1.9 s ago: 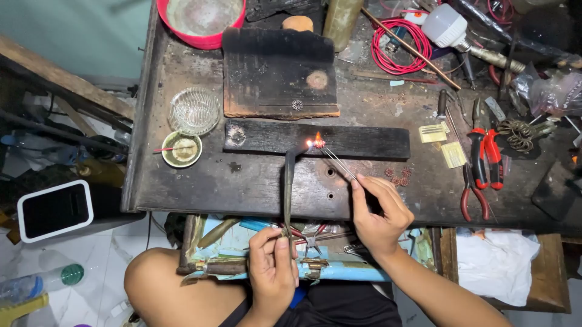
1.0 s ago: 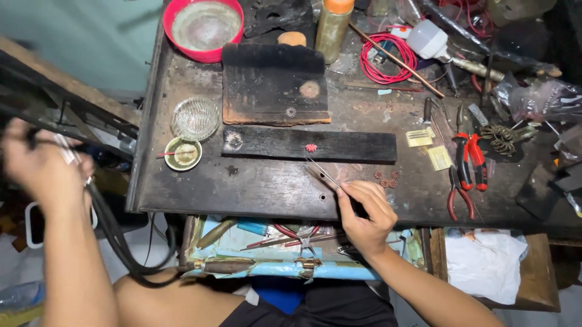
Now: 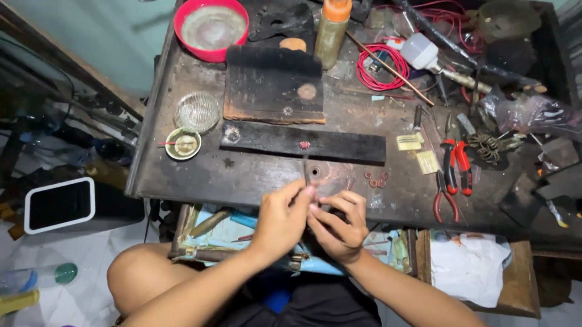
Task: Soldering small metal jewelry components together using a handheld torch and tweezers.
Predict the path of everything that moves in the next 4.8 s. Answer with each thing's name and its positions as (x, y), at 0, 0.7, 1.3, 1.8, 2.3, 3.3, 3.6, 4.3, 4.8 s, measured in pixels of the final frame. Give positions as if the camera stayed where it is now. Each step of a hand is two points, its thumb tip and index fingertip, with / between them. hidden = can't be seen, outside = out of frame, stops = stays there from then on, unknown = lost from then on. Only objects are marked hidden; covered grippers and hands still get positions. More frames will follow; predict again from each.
steel tweezers: (306, 179) (280, 130) (283, 137) (302, 147) (325, 167) (329, 180) (328, 179) (326, 182) (327, 184)
small coiled metal jewelry piece: (305, 144) (305, 144) (305, 147) (316, 130) (325, 141) (327, 159) (326, 158) (321, 161) (323, 165)
left hand: (309, 189)/(321, 182) (274, 127)/(274, 129) (273, 130)/(275, 133) (294, 159)/(296, 159) (325, 178)/(323, 178) (329, 195)/(327, 191) (329, 195)/(328, 192) (328, 197)/(325, 197) (328, 199)/(326, 198)
right hand: (310, 210)/(314, 209) (308, 210)/(310, 207) (309, 208)/(310, 206) (321, 205)/(322, 200) (342, 208)/(341, 199) (349, 223)/(346, 208) stops

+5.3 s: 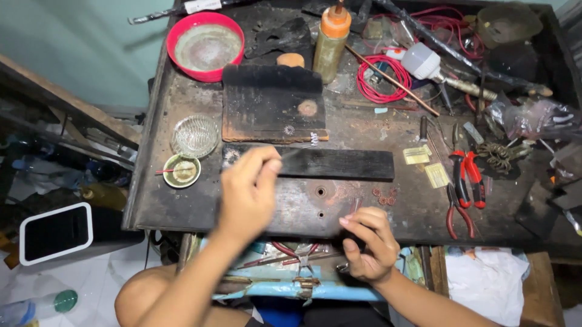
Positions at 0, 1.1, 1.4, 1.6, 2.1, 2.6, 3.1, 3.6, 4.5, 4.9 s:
steel tweezers: (286, 156) (287, 152) (289, 170) (291, 170) (287, 163) (284, 162) (283, 160) (289, 161) (290, 163) (294, 165)
small coiled metal jewelry piece: (315, 139) (310, 164) stops
left hand: (272, 162)/(281, 167) (278, 147)/(281, 148) (280, 170)/(282, 166) (282, 169)/(283, 166) (274, 163)/(280, 164) (270, 161)/(278, 164) (266, 158)/(276, 164) (282, 159)/(285, 159) stops
right hand: (349, 241)/(343, 222) (337, 232)/(334, 220) stops

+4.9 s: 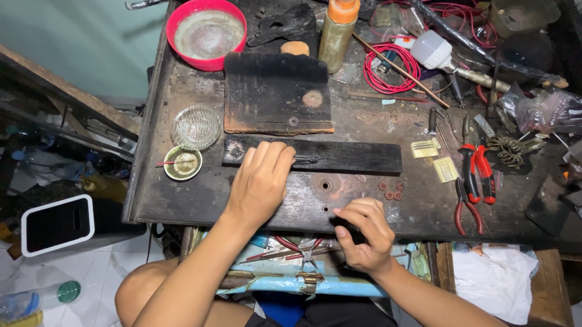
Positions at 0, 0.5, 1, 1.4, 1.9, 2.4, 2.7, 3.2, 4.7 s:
steel tweezers: (297, 158) (298, 159) (289, 150) (290, 151) (290, 151) (289, 149) (286, 147) (249, 196) (267, 216)
left hand: (287, 155)/(290, 156) (278, 155)/(289, 158) (272, 152)/(282, 154) (273, 150)/(285, 153) (273, 150)/(284, 151) (273, 148)/(283, 150) (273, 149)/(281, 150) (264, 197)/(260, 194) (273, 218)/(273, 218)

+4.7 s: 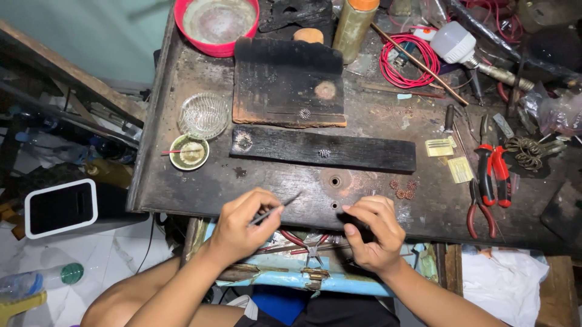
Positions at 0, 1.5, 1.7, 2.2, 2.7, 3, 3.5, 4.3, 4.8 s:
steel tweezers: (275, 209) (300, 217) (300, 217) (296, 216) (263, 213) (262, 202) (264, 202) (274, 205) (274, 205)
left hand: (280, 211)/(280, 211) (298, 222)/(307, 236) (297, 224)/(307, 239) (294, 222)/(303, 235) (268, 216)/(271, 209) (271, 204)/(271, 203) (274, 205)/(271, 199) (281, 204)/(283, 202) (281, 204)/(282, 201)

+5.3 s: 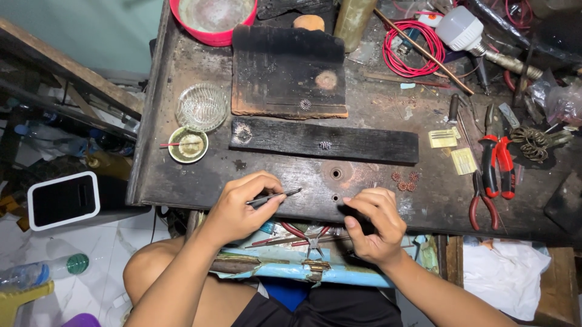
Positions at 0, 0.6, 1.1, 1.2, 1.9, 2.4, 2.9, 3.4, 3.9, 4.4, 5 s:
steel tweezers: (274, 196) (274, 197) (274, 197) (273, 196) (291, 147) (295, 148) stops
left hand: (281, 197)/(282, 195) (282, 197)/(283, 194) (282, 195)/(282, 194) (283, 194)/(282, 193) (304, 147)/(300, 146) (306, 148)/(302, 146) stops
right hand: (346, 217)/(345, 202) (346, 217)/(344, 203) (345, 217)/(344, 202) (347, 218)/(345, 203) (312, 213)/(317, 179) (295, 208)/(310, 165) (289, 210)/(307, 163) stops

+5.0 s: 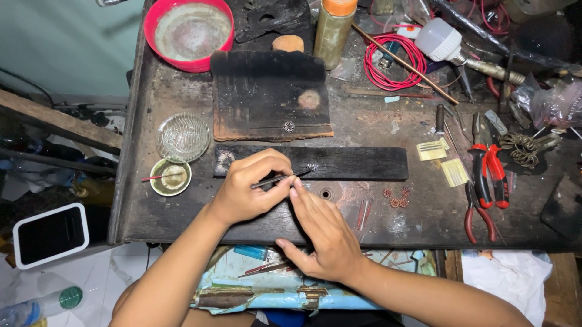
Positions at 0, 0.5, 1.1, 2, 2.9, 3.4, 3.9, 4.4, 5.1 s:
metal gas torch with black hoses: hidden hidden hidden hidden hidden hidden outside (265, 251) (339, 262)
steel tweezers: (281, 179) (281, 179) (281, 179) (301, 220) (303, 225) stops
blue lighter: (251, 262) (251, 262) (251, 262) (251, 262) (251, 262) (251, 262) (251, 262) (266, 272) (292, 290)
left hand: (294, 177)/(288, 175) (294, 177)/(288, 175) (293, 178)/(288, 175) (298, 227)/(296, 235) (177, 229)/(190, 211) (95, 163)/(101, 157) (4, 286)/(20, 275) (252, 290)/(266, 280) (292, 276)/(299, 264)
right hand: (278, 241)/(292, 193) (278, 240)/(292, 192) (278, 240)/(292, 192) (307, 284)/(313, 264) (340, 282)/(345, 273) (344, 288)/(345, 279) (290, 315)/(283, 286) (274, 312)/(274, 268) outside/(347, 280)

